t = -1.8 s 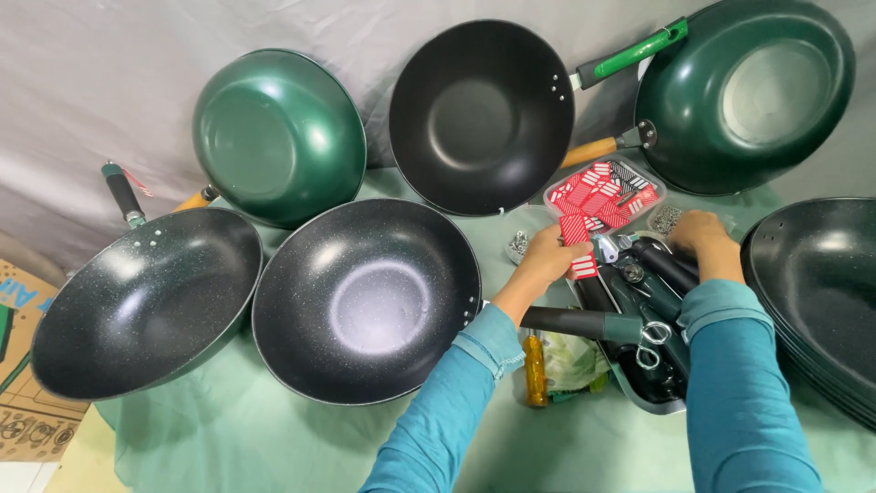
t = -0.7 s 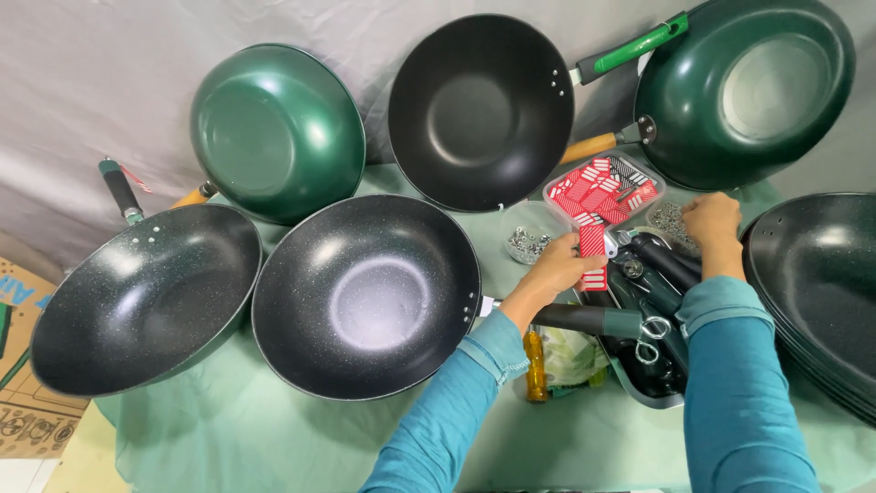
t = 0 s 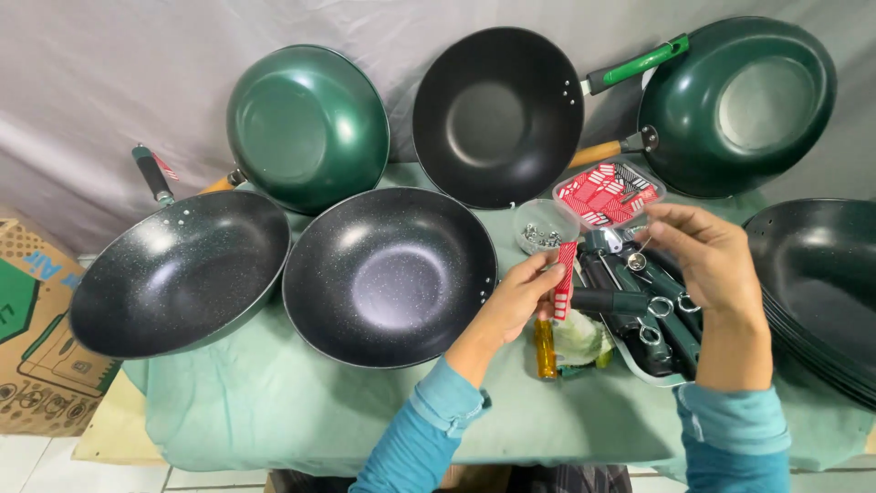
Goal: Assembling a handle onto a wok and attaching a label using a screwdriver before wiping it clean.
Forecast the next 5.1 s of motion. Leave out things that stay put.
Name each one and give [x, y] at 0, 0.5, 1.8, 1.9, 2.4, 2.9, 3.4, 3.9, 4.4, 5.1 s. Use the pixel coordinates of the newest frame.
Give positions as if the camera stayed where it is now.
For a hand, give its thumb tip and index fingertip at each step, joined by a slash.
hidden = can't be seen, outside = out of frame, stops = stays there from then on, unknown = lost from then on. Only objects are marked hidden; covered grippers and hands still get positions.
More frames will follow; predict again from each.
red and white striped tag: [564, 279] [538, 305] [604, 277] [600, 279] [599, 279] [579, 276] [539, 311] [531, 363] [557, 366] [558, 368]
small metal ball chain: [639, 246] [600, 292] hidden hidden hidden [677, 195] [607, 288] [579, 318] [564, 336] [561, 338]
left hand: [562, 268]/[573, 261] [534, 293]/[554, 285] [602, 262]/[612, 259] [600, 261]/[606, 260] [597, 263]/[607, 262] [574, 261]/[596, 260] [550, 301]/[572, 283] [562, 332]/[573, 326] [549, 343]/[553, 332] [550, 345]/[549, 334]
right hand: [654, 229]/[651, 211] [616, 275]/[607, 257] [683, 216]/[682, 217] [675, 218]/[681, 216] [677, 223]/[692, 220] [685, 187]/[681, 189] [620, 273]/[607, 276] [595, 308]/[585, 304] [582, 340]/[567, 332] [573, 340]/[568, 338]

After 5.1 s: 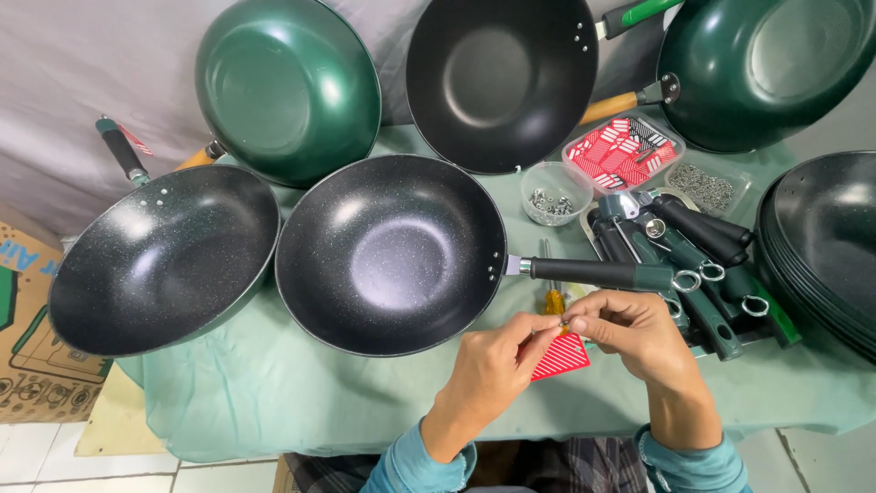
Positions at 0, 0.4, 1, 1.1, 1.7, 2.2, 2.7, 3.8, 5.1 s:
red and white striped tag: [561, 357] [560, 354] [562, 356] [562, 359] [527, 365] [542, 348] [535, 338] [525, 348] [520, 348]
small metal ball chain: [564, 323] [562, 324] [564, 322] [565, 322] [571, 332] [576, 325] [721, 145] [574, 302] [548, 326]
left hand: [552, 333]/[551, 321] [551, 332]/[548, 321] [553, 330]/[549, 321] [554, 333]/[551, 322] [565, 331]/[566, 333] [561, 345]/[570, 335] [551, 324]/[562, 316] [544, 326]/[553, 331] [543, 336]/[548, 339]
right hand: [576, 323]/[570, 321] [572, 324]/[570, 327] [578, 323]/[577, 328] [575, 325]/[577, 332] [580, 328]/[575, 322] [587, 324]/[585, 319] [745, 138]/[749, 141] [591, 285]/[581, 282] [557, 337]/[544, 325]

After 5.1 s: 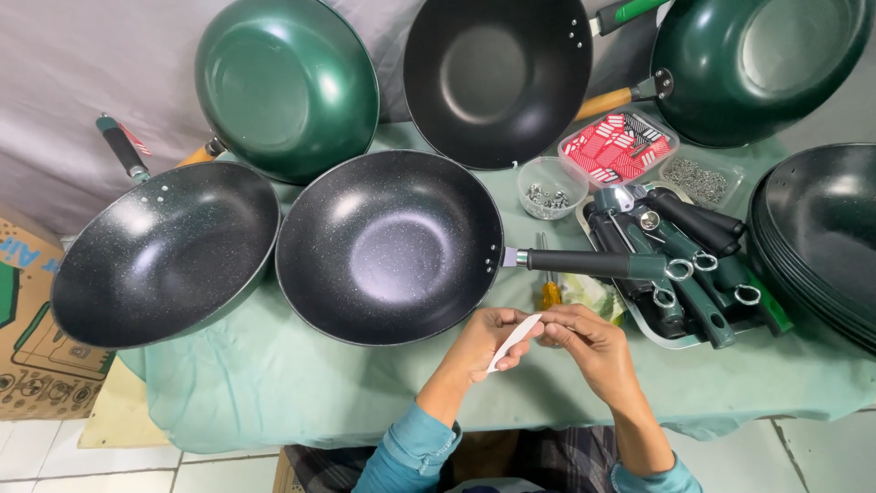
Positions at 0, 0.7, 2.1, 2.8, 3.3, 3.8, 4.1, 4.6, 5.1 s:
red and white striped tag: [515, 341] [524, 339] [528, 344] [540, 359] [581, 340] [619, 322] [651, 329] [652, 321] hidden
small metal ball chain: [542, 319] [546, 317] [545, 315] [548, 325] [544, 322] [639, 313] [667, 300] [664, 292] [672, 298]
left hand: [537, 329]/[542, 332] [522, 309]/[536, 320] [532, 322]/[536, 306] [540, 331]/[544, 323] [527, 321]/[521, 324] [602, 326]/[604, 311] [629, 327]/[631, 324] [631, 318]/[633, 319] [647, 310]/[646, 317]
right hand: [551, 330]/[538, 318] [561, 318]/[559, 311] [550, 322]/[546, 320] [553, 331]/[549, 328] [568, 336]/[563, 327] [664, 314]/[666, 302] [690, 291]/[707, 279] [684, 277]/[707, 248] [690, 290]/[707, 250]

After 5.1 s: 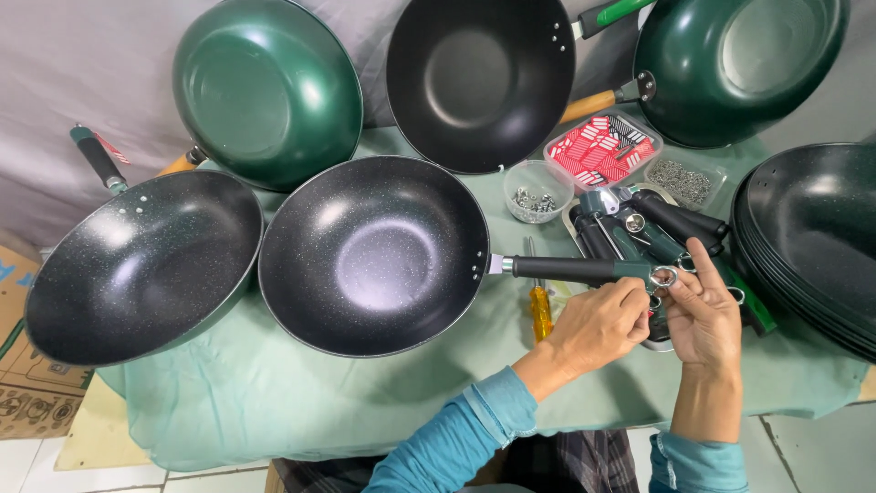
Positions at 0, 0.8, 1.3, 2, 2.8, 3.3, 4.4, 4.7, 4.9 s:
left hand: [633, 304]/[632, 311] [638, 307]/[634, 310] [638, 310]/[638, 309] [640, 316]/[642, 316] [643, 315]/[636, 323] [639, 321]/[634, 327] [660, 296]/[664, 286] [656, 288]/[664, 275] [654, 284]/[663, 272]
right hand: [675, 284]/[691, 244] [674, 281]/[673, 271] [671, 284]/[683, 250] [679, 294]/[701, 248] [667, 293]/[701, 263] [672, 287]/[673, 281] [677, 289]/[671, 284] [681, 284]/[675, 275] [681, 283]/[678, 272]

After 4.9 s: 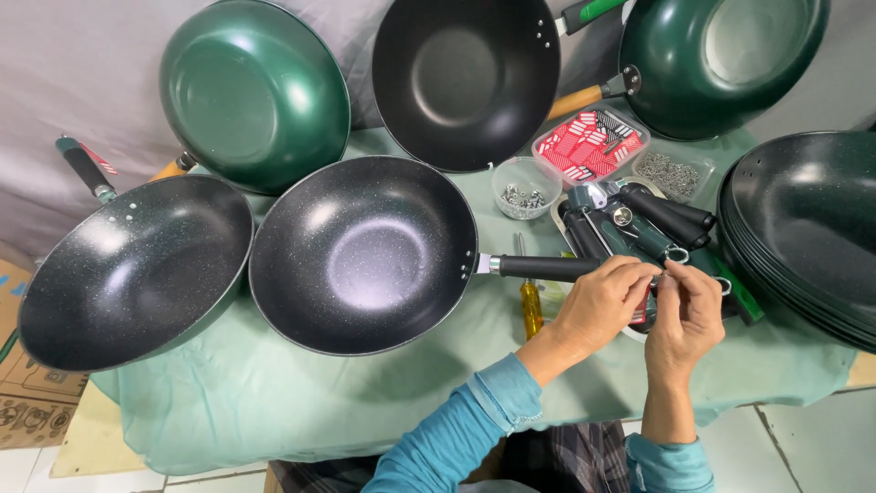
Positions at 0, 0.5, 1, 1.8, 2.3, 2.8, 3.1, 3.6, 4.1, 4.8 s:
left hand: [646, 280]/[654, 267] [634, 278]/[644, 255] [635, 280]/[638, 236] [631, 279]/[633, 235] [624, 279]/[634, 224] [626, 278]/[636, 228] [624, 281]/[652, 238] [617, 281]/[660, 237] [632, 280]/[655, 236] [622, 279]/[663, 235]
right hand: [672, 278]/[669, 267] [656, 280]/[706, 266] [655, 278]/[700, 270] [649, 283]/[653, 276] [647, 283]/[657, 278] [644, 280]/[647, 275] [650, 277]/[655, 274] [649, 274]/[651, 272] [645, 273]/[646, 273] [653, 275]/[656, 270]

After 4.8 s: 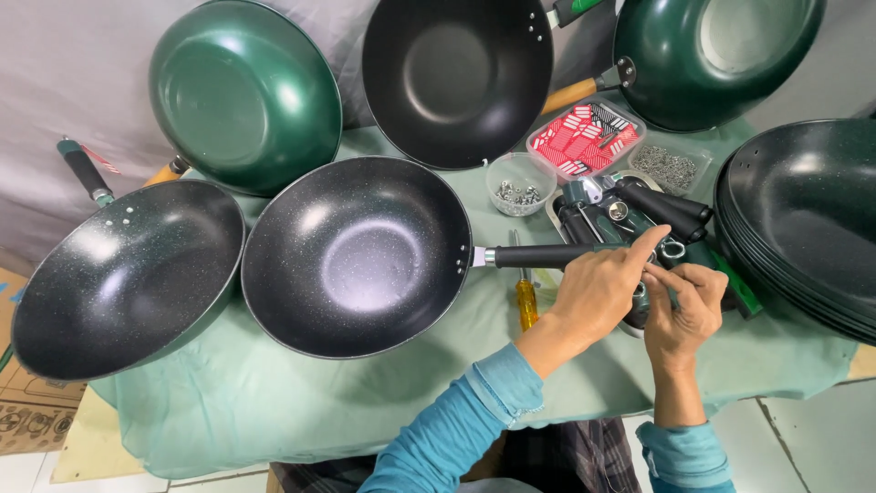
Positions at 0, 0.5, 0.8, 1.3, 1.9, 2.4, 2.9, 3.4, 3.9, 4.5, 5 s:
left hand: [621, 275]/[661, 229] [633, 261]/[651, 235] [639, 259]/[631, 259] [631, 259]/[627, 266] [629, 263]/[625, 267] [630, 264]/[624, 267] [629, 263]/[621, 266] [625, 262]/[620, 264] [630, 263]/[623, 261] [628, 260]/[622, 264] [622, 260]/[618, 266]

